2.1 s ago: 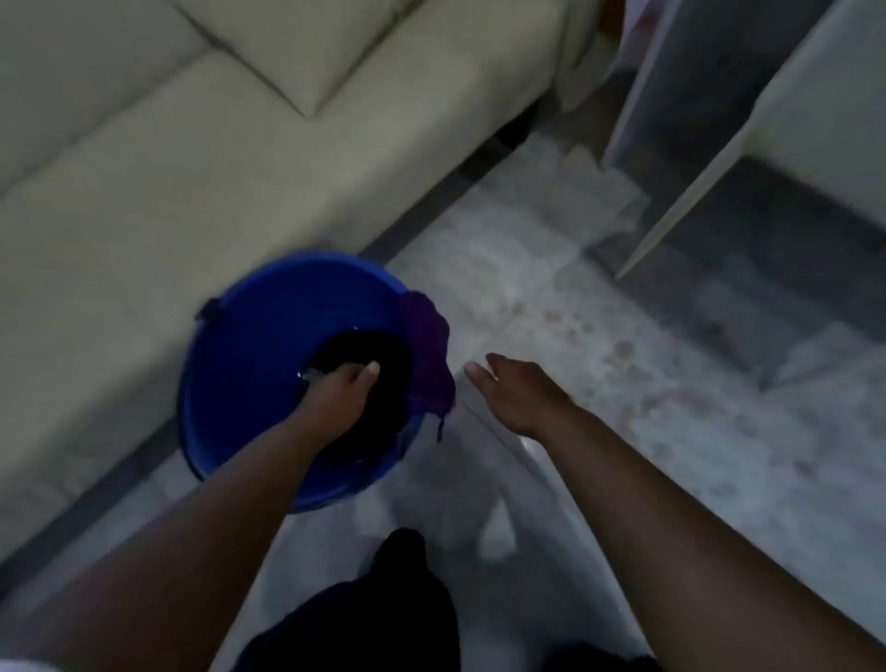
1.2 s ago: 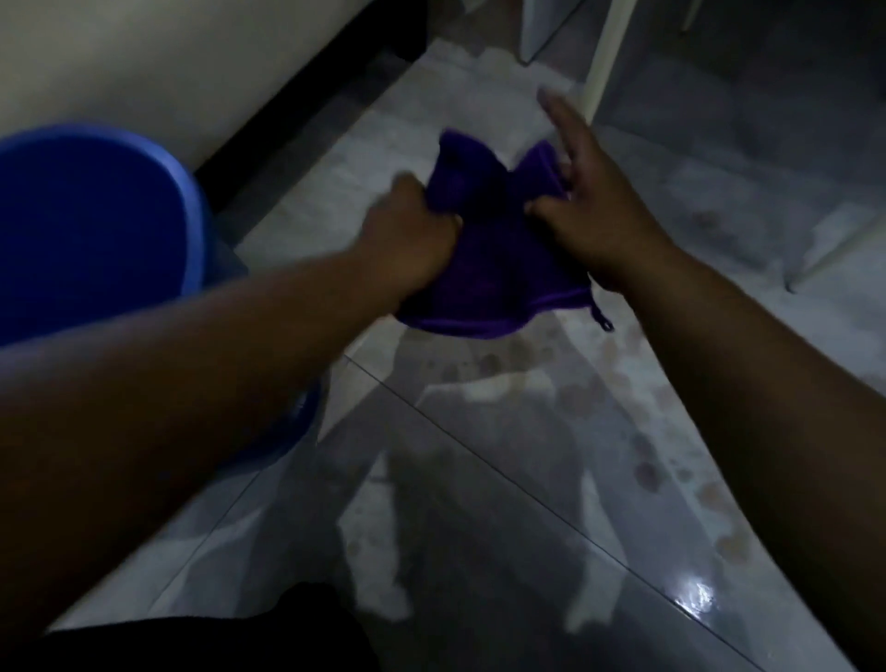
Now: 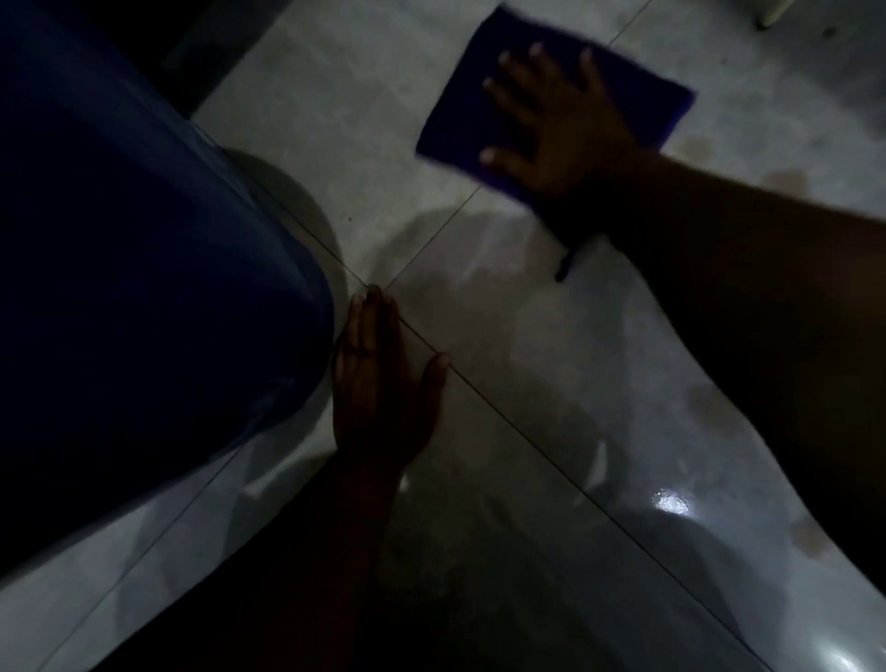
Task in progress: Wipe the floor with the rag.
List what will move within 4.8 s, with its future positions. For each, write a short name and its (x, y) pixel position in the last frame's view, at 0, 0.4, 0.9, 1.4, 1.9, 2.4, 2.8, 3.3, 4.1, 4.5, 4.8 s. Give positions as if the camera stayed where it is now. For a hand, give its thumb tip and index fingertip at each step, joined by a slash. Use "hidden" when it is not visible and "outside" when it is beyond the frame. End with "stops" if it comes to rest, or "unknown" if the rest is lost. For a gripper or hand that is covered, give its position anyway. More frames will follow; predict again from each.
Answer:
purple rag: (554, 125) (567, 323) (741, 209) (653, 48) (714, 274) outside outside outside outside outside outside
left hand: (440, 350)/(381, 289) (431, 346)/(385, 296) (578, 277)/(533, 234) (585, 256)/(524, 202) (568, 245)/(517, 202) (646, 268)/(605, 219) (646, 262)/(606, 213) (651, 263)/(616, 215) (826, 378)/(812, 319) (871, 393)/(852, 335) outside
right hand: (483, 156)/(494, 88) (512, 370)/(503, 297) (657, 220)/(697, 150) (591, 67)/outside (671, 320)/(652, 246) (839, 41)/outside outside outside outside outside outside

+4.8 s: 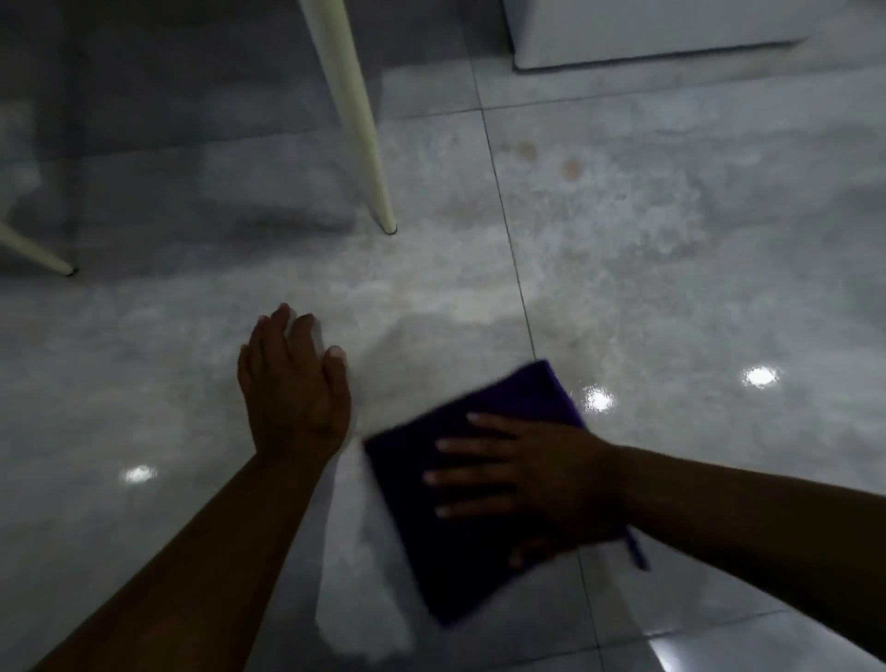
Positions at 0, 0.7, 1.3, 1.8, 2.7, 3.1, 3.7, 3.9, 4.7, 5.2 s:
purple rag: (491, 488) (468, 198) (601, 578) (669, 178) (447, 327) (361, 428) (279, 548) (159, 396) (421, 418) (544, 520)
left hand: (331, 350)/(304, 323) (343, 332)/(310, 297) (351, 347)/(313, 306) (381, 370)/(346, 323) (162, 494)/(124, 462) (54, 573)/(2, 543) outside outside (55, 590)/(4, 562) (83, 578)/(30, 547)
right hand: (499, 545)/(441, 488) (443, 238)/(423, 193) (602, 644)/(552, 575) (617, 177)/(647, 134) (395, 372)/(393, 297) (367, 482)/(312, 439) (305, 598)/(236, 579) (125, 455)/(99, 382) (404, 475)/(373, 391) (553, 587)/(484, 512)

